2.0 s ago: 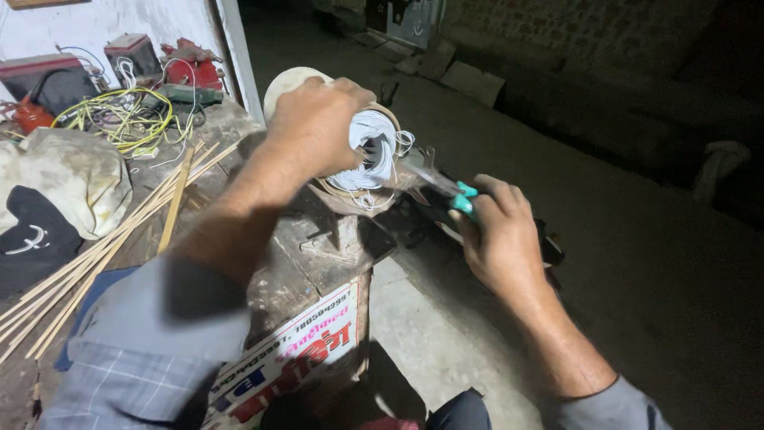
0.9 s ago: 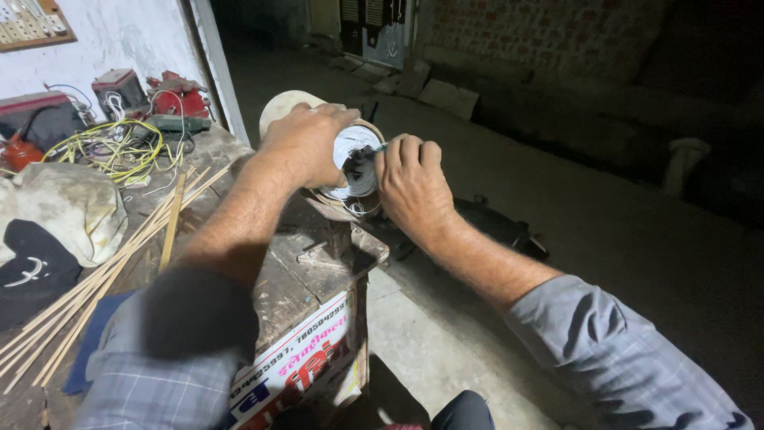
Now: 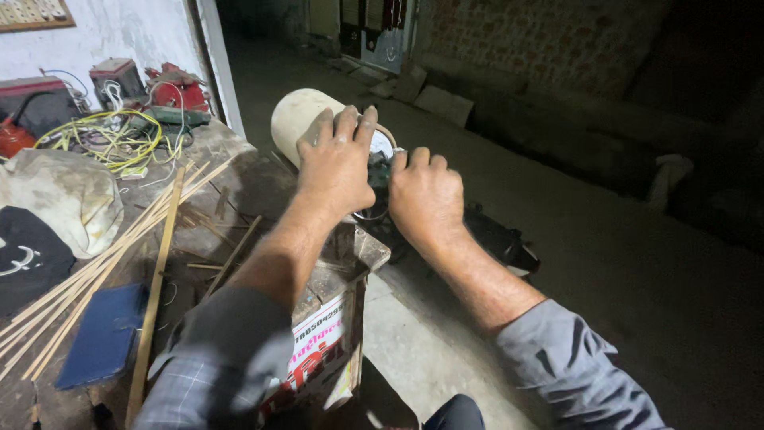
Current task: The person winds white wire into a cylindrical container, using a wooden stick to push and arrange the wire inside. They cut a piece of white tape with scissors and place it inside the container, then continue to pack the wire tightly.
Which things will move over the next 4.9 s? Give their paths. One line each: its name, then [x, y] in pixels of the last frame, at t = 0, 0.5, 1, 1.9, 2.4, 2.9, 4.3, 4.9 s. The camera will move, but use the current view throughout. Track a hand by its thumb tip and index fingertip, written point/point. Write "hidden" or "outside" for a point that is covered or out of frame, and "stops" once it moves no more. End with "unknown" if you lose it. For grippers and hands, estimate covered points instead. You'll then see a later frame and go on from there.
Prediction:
teal-handled pliers: [382, 173] [388, 174] [394, 173] [391, 161] [387, 170] [377, 178] [351, 333] [389, 193]
left hand: [362, 184]/[370, 105] [363, 192]/[366, 110] [373, 187]/[366, 110] [372, 178]/[365, 113] [354, 184]/[366, 110] [357, 172]/[366, 103] [356, 172]/[369, 116] [324, 162]/[359, 117]
right hand: [407, 182]/[411, 170] [407, 192]/[411, 163] [420, 188]/[420, 153] [407, 179]/[410, 136] [407, 191]/[406, 158] [395, 203]/[388, 163] [346, 343]/[348, 352] [411, 215]/[418, 209]

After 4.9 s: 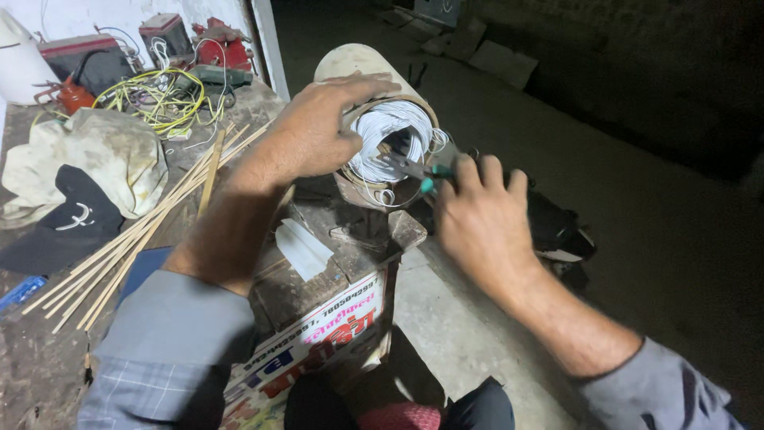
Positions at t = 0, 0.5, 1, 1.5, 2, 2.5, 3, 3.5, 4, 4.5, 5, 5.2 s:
teal-handled pliers: [423, 174] [403, 171] [399, 165] [556, 181] [405, 175] [399, 168] [404, 175] [461, 212] [505, 378] [396, 265] [366, 252] [334, 263]
folded white insulating paper piece: hidden hidden hidden hidden hidden hidden [382, 168] [397, 189] [393, 375] [342, 235] [317, 239] [283, 240]
left hand: [352, 136]/[393, 84] [350, 138]/[393, 84] [375, 184]/[398, 83] [373, 164]/[393, 79] [352, 144]/[392, 79] [375, 153]/[384, 82] [370, 157]/[388, 88] [374, 152]/[389, 87] [361, 168]/[353, 104] [244, 310]/[229, 280] [240, 310]/[227, 301] [237, 309]/[218, 300]
right hand: [446, 202]/[455, 195] [426, 190]/[441, 190] [422, 183]/[431, 175] [558, 211]/[586, 205] [408, 194]/[435, 194] [401, 191]/[428, 183] [420, 201]/[436, 198] [477, 238]/[474, 217] [541, 406]/[519, 376] [397, 285]/[409, 277] [368, 275]/[374, 261] [337, 282]/[345, 268]

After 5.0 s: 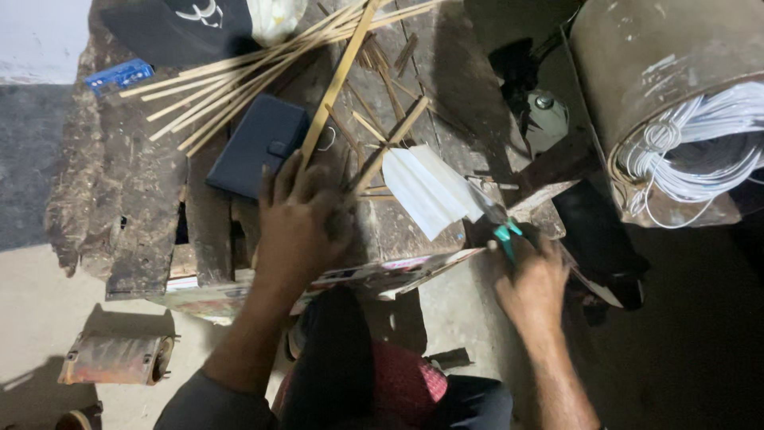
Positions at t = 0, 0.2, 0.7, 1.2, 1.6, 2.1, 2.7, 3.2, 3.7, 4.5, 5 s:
teal-handled pliers: [501, 225] [456, 215] [479, 208] [465, 190] [473, 189] [465, 186] [462, 186] [467, 189] [463, 189] [470, 188] [471, 190]
folded white insulating paper piece: [451, 179] [413, 160] [451, 147] [435, 129] [446, 127] [430, 136] [425, 135] [431, 133] [432, 137] [449, 133] [449, 135]
long flat wooden strip: [337, 84] [337, 84] [337, 84] [337, 84] [337, 84] [384, 1] outside [447, 122] stops
narrow wooden strip: [388, 146] [387, 146] [356, 131] [390, 111] hidden hidden hidden [340, 102] stops
left hand: [349, 220]/[338, 202] [346, 217]/[329, 196] [320, 198]/[299, 195] [346, 176]/[341, 151] [402, 109]/[411, 80] [369, 67]/[364, 47] [342, 65]/[331, 44] [393, 111]/[398, 97] [373, 132]/[373, 122] [414, 123]/[415, 110] [393, 115]/[392, 113]
right hand: [492, 250]/[503, 237] [451, 238]/[465, 226] [470, 230]/[488, 224] [452, 205]/[466, 204] [458, 208]/[473, 198] [455, 209]/[467, 207] [456, 210]/[469, 207] [455, 210]/[479, 201] [450, 210]/[474, 202] [453, 209]/[481, 200] [450, 215]/[476, 207]

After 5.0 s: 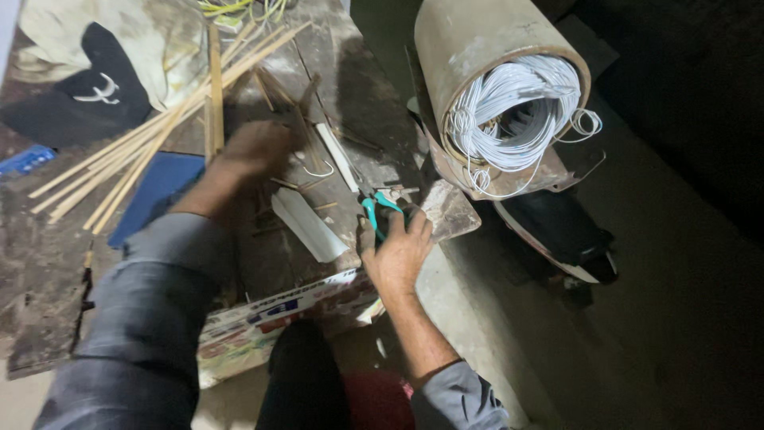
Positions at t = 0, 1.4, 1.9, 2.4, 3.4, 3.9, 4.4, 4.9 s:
teal-handled pliers: [371, 201] hidden [388, 218] stops
short thin brown stick: hidden [416, 243] [538, 210] [516, 159] [513, 146] [520, 154] [527, 155] [537, 154]
left hand: [292, 149]/[293, 147] [396, 242]/[407, 233] [484, 150]/[435, 54] [446, 121]/[436, 29] [429, 188]/[458, 121] [437, 205]/[445, 140] [438, 204]/[467, 139] [430, 187]/[456, 130]
right hand: [365, 227]/[388, 215] [423, 262]/[428, 244] [616, 242]/[622, 234] [554, 219]/[564, 215] [540, 197]/[554, 195] [537, 197]/[555, 195] [555, 201]/[568, 197] [570, 203]/[580, 201]

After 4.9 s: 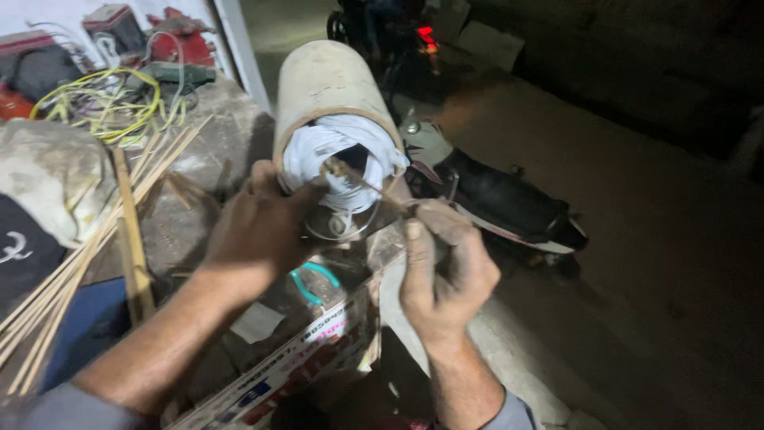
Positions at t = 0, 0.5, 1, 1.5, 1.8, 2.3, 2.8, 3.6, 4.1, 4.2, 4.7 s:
beige cylinder wound with white wire: [334, 122] [334, 122] [334, 122] [334, 122] [334, 122] [334, 122] [334, 122] [328, 122] [335, 124] [339, 136] [343, 158]
short thin brown stick: [372, 189] [368, 183] [353, 179] [325, 198] [320, 203] hidden hidden hidden hidden hidden hidden
left hand: [323, 238]/[325, 182] [317, 240]/[324, 179] [322, 243]/[324, 180] [309, 247]/[313, 182] [295, 250]/[305, 180] [286, 250]/[280, 150] [264, 216]/[264, 127] [321, 173]/[277, 69] [328, 159]/[324, 101] [332, 181]/[310, 120] [341, 246]/[291, 152]
right hand: [417, 220]/[424, 215] [409, 209]/[418, 205] [392, 204]/[399, 196] [338, 242]/[340, 230] [334, 247]/[333, 226] [324, 226]/[317, 197] [328, 199]/[331, 190] [344, 206]/[367, 197] [366, 170]/[395, 120] [375, 183]/[396, 124] [402, 226]/[430, 161]

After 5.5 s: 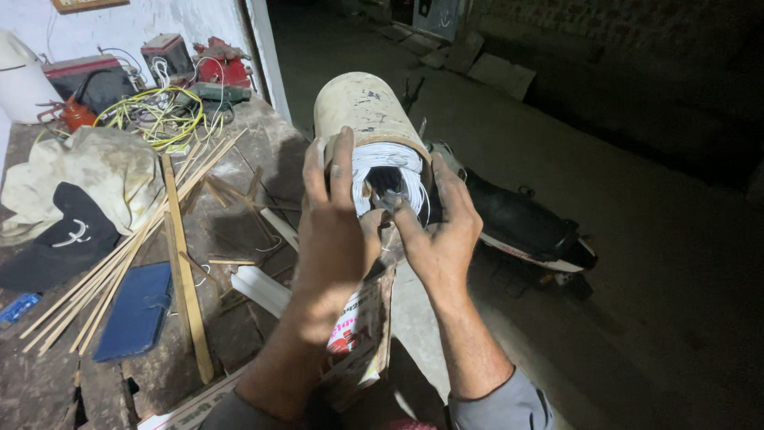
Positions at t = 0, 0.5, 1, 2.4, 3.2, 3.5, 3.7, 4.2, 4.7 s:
left hand: [381, 212]/[342, 130] [376, 207]/[341, 131] [353, 229]/[310, 165] [406, 184]/[445, 151] [350, 218]/[327, 146] [244, 238]/[235, 214] [199, 260]/[196, 242] [243, 240]/[245, 240] [252, 256]/[246, 229]
right hand: [404, 205]/[436, 157] [400, 205]/[438, 161] [472, 253]/[478, 245] [423, 261]/[427, 253] [433, 210]/[449, 193] [472, 258]/[477, 258] [465, 292]/[468, 287] [423, 354]/[424, 343] [388, 342]/[398, 302]

